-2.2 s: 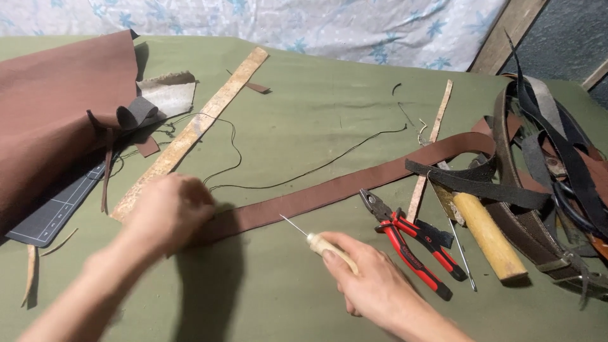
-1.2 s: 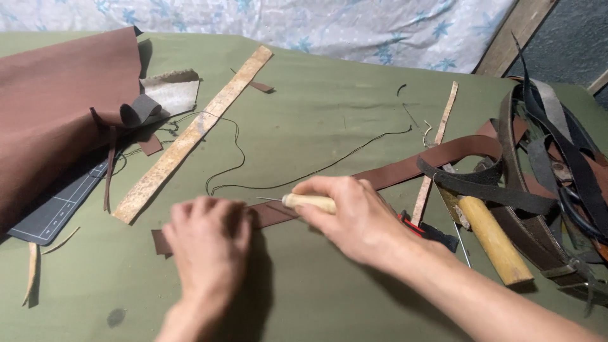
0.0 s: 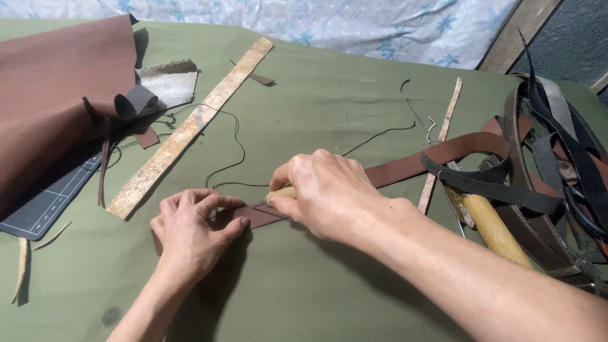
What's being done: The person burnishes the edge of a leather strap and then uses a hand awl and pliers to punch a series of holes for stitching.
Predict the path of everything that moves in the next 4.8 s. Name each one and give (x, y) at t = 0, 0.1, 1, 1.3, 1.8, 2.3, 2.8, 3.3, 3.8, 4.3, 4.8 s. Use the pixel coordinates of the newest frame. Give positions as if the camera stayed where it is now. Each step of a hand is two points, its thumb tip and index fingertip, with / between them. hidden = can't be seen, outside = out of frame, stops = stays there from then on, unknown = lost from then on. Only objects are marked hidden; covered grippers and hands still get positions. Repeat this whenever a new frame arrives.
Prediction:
brown leather strap: (374, 177) (374, 177) (272, 211) stops
wooden-handled awl: (280, 197) (280, 197) hidden hidden (252, 167) (232, 159) (227, 159) (235, 162) (238, 161) (241, 162) (246, 163)
red and black pliers: (419, 240) (419, 240) (419, 240) (419, 240) (419, 240) (411, 236) (410, 237) (418, 236) (285, 116) (245, 148) (233, 128)
left hand: (245, 221)/(243, 207) (244, 220)/(243, 207) (260, 205)/(250, 157) (261, 200)/(253, 175) (264, 177)/(242, 186) (256, 168)/(235, 179) (252, 170)/(235, 177) (256, 171)/(236, 178) (257, 169)/(231, 178) (258, 172)/(231, 180) (261, 171)/(232, 182)
right hand: (276, 199)/(282, 203) (275, 199)/(283, 204) (263, 194)/(271, 199) (262, 185)/(262, 167) (383, 222)/(412, 218) (414, 276)/(443, 254) (421, 283)/(446, 256) (424, 276)/(442, 273) (286, 162)/(277, 81) (273, 173)/(254, 111) (276, 146)/(261, 78)

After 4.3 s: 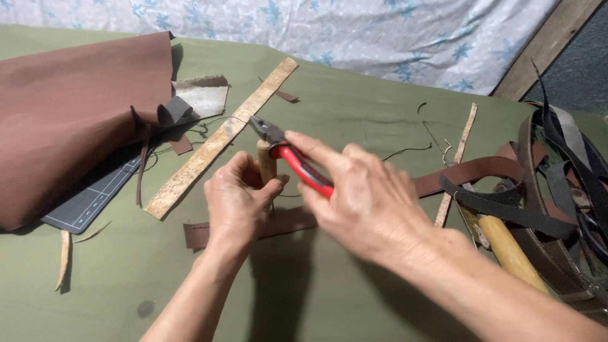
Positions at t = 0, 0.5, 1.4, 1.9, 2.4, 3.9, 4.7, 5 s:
brown leather strap: (304, 218) (304, 218) (304, 218) (304, 218) (304, 218) (361, 199) (365, 204) (365, 204)
wooden-handled awl: (269, 172) (273, 173) (275, 177) (272, 177) (274, 178) (308, 228) (309, 237) (303, 239)
red and black pliers: (296, 161) (296, 144) (308, 140) (301, 120) (306, 125) (380, 262) stops
left hand: (283, 182)/(259, 188) (287, 181)/(260, 190) (286, 183)/(273, 188) (282, 184)/(270, 188) (283, 186)/(271, 190) (257, 223)/(264, 207) (271, 217)/(276, 211) (272, 217)/(279, 214)
right hand: (305, 184)/(289, 127) (311, 159)/(300, 98) (343, 182)/(311, 109) (352, 174)/(301, 94) (345, 182)/(306, 106) (318, 238)/(310, 224) (320, 232)/(300, 241) (302, 241)/(306, 259)

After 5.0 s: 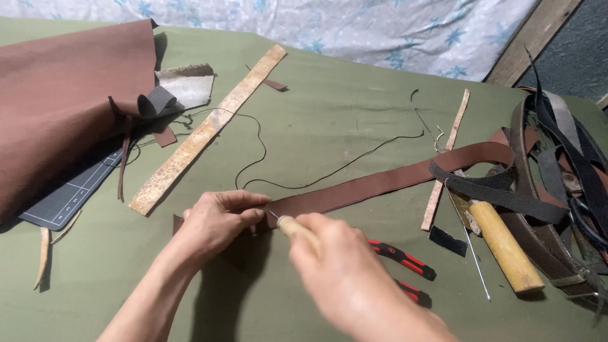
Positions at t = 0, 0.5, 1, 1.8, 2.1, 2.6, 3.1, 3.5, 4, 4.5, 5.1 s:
wooden-handled awl: (294, 229) (281, 232) (279, 234) (280, 230) (279, 231) (283, 227) (278, 225) (286, 224) (285, 223) (290, 224) (320, 212)
right hand: (292, 231)/(297, 249) (281, 226)/(284, 242) (280, 247)/(293, 247) (281, 228)/(277, 243) (276, 228)/(284, 245) (280, 228)/(288, 240) (279, 229)/(282, 235) (287, 218)/(279, 229) (289, 222)/(279, 227) (287, 213)/(283, 230) (324, 205)/(306, 217)

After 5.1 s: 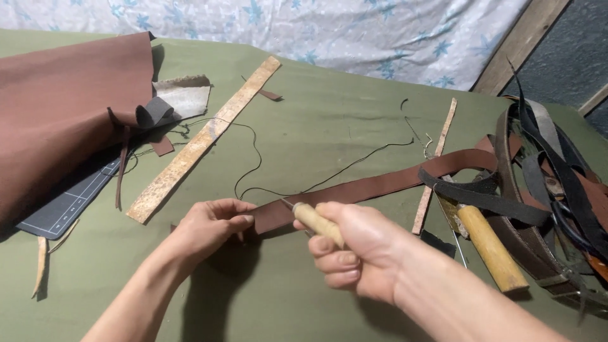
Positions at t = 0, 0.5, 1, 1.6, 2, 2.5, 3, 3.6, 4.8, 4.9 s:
wooden-handled awl: (312, 219) (285, 232) (284, 234) (282, 233) (279, 235) (286, 233) (277, 234) (277, 234) (274, 235) (273, 240)
left hand: (251, 219)/(258, 216) (249, 222)/(257, 215) (243, 224)/(256, 213) (234, 222)/(254, 215) (235, 221)/(254, 214) (236, 221)/(255, 214) (247, 220)/(256, 216) (254, 214)/(258, 216) (245, 212)/(259, 206) (248, 213)/(259, 204)
right hand: (315, 213)/(298, 225) (282, 221)/(278, 240) (286, 223)/(278, 241) (291, 228)/(275, 243) (287, 228)/(272, 245) (295, 225)/(280, 243) (277, 230)/(285, 255) (280, 244)/(294, 247) (269, 238)/(266, 246) (270, 255)/(275, 242)

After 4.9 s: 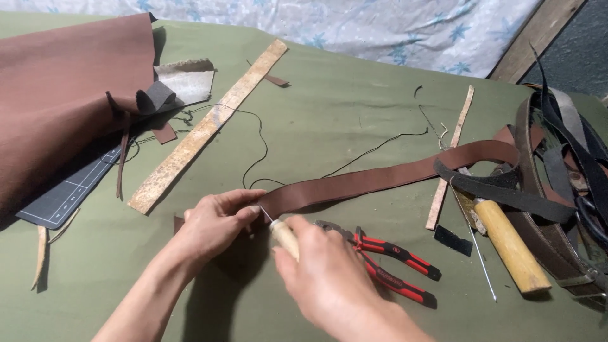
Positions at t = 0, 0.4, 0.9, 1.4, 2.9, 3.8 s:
wooden-handled awl: (282, 234) (275, 231) (268, 231) (267, 227) (286, 229) (284, 234)
left hand: (256, 205)/(267, 196) (251, 208)/(268, 203) (244, 208)/(261, 203) (243, 207)/(258, 193) (257, 204)/(253, 206) (264, 194)/(269, 209)
right hand: (279, 249)/(284, 235) (271, 236)/(282, 246) (268, 243)/(278, 241) (264, 229)/(268, 252) (286, 225)/(264, 237) (291, 226)/(266, 251)

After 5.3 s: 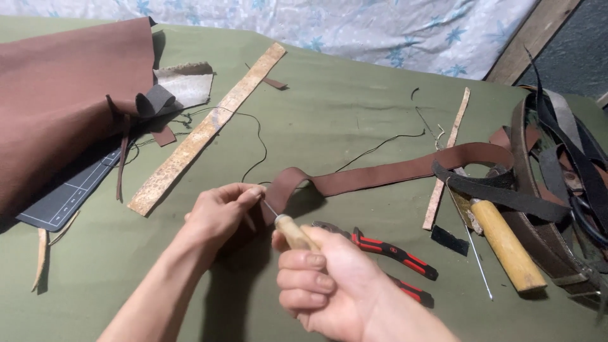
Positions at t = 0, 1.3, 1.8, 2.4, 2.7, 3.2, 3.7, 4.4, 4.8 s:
wooden-handled awl: (290, 230) (305, 233) (305, 234) (304, 235) (302, 238) stops
left hand: (261, 186)/(266, 201) (266, 211)/(274, 218) (270, 208)/(274, 212) (265, 208)/(273, 217) (264, 209)/(273, 215) (268, 209)/(273, 216) stops
right hand: (288, 231)/(281, 239) (303, 244)/(327, 245) (306, 247)/(307, 249) (296, 230)/(310, 246) (320, 229)/(303, 267) (315, 256)/(320, 259) (304, 240)/(300, 252) (306, 248)/(320, 242) (303, 249)/(319, 254)

